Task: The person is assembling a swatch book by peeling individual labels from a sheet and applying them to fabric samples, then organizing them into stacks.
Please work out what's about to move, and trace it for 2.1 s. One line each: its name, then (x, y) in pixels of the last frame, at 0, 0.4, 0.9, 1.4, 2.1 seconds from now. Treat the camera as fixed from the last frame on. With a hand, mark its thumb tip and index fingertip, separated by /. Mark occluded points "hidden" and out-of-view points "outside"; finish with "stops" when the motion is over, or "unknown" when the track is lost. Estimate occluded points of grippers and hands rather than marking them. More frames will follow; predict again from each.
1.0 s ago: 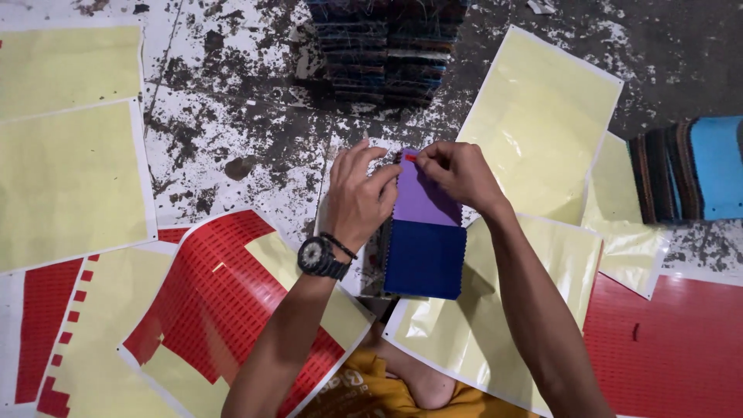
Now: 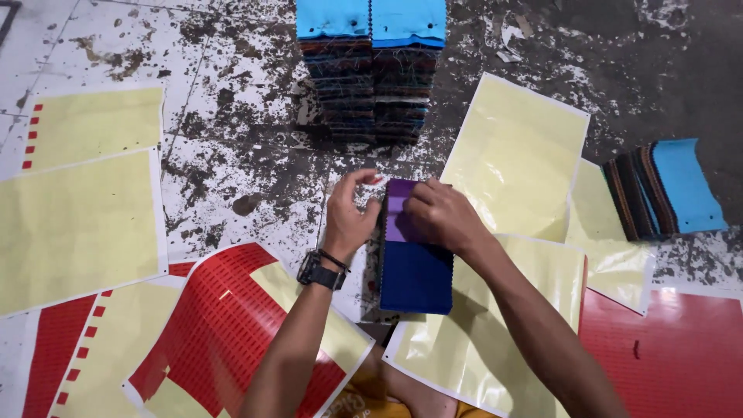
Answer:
small red label: (378, 178) (393, 193) (397, 186) (399, 188) hidden
left hand: (371, 200)/(377, 174) (380, 205)/(391, 179) (370, 196)/(386, 184) (380, 193)/(391, 188) (355, 195)/(370, 185)
right hand: (406, 208)/(413, 208) (407, 200)/(405, 198) (408, 194)/(408, 193) (416, 196)/(414, 183) (412, 187)/(415, 191)

